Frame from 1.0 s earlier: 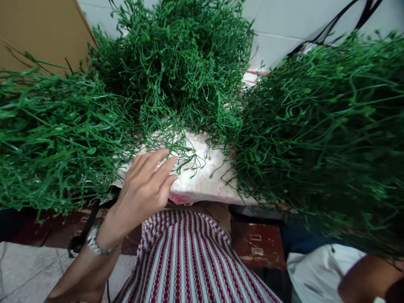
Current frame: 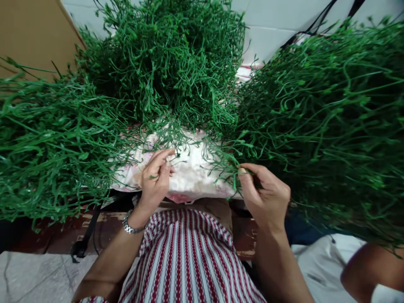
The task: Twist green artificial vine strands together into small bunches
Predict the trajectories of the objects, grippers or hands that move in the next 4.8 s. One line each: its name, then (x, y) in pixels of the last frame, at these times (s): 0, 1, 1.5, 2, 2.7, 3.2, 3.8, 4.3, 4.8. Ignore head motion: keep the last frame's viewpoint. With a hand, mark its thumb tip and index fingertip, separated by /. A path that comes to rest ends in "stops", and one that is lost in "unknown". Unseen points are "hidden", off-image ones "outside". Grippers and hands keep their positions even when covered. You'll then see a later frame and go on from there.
small bunch of green artificial vine strands: (230, 167) (184, 201) (214, 173) (210, 174) (193, 196) (188, 189) (189, 201) stops
left hand: (169, 162)/(174, 150) (180, 211)/(192, 174) (206, 166)/(212, 166) (198, 167)/(209, 164) (187, 194)/(193, 196) (185, 190)/(183, 193) (184, 202)/(186, 203) (184, 199)/(183, 204) (181, 201)/(180, 210)
right hand: (243, 172)/(239, 168) (196, 206)/(188, 205) unknown

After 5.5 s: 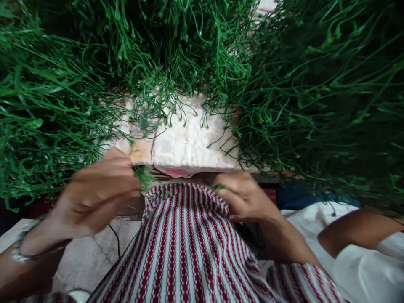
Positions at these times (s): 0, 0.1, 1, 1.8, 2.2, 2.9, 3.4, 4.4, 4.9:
small bunch of green artificial vine strands: (145, 177) (169, 177) (197, 190) (187, 153) (201, 138) (200, 142) (200, 146) (202, 149) (202, 160)
right hand: (206, 194)/(216, 201) (213, 183)/(221, 191) (191, 186)/(201, 201) (169, 167)/(172, 135) (194, 140)/(195, 138) (192, 146)/(190, 143) (185, 150)/(187, 148) (194, 153)/(192, 151) (188, 166)/(189, 162)

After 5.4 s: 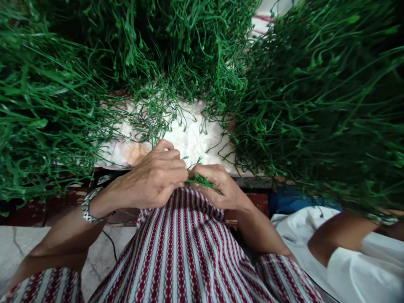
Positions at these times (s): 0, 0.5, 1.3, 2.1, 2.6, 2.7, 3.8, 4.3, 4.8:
small bunch of green artificial vine strands: (201, 180) (207, 181) (207, 219) (212, 227) (250, 204) (261, 188) (191, 154) (194, 151) (184, 150)
left hand: (180, 178)/(173, 189) (185, 179)/(181, 190) (173, 211)/(171, 223) (171, 216)/(167, 228) (164, 199)/(160, 212) (171, 182)/(171, 193) (178, 137)/(167, 150) (177, 129)/(176, 135) (176, 127)/(168, 138)
right hand: (192, 184)/(201, 188) (193, 189)/(194, 189) (200, 222)/(217, 224) (211, 225)/(224, 230) (243, 202)/(266, 216) (239, 187)/(254, 202) (181, 159)/(191, 164) (184, 151)/(192, 163) (173, 153)/(185, 163)

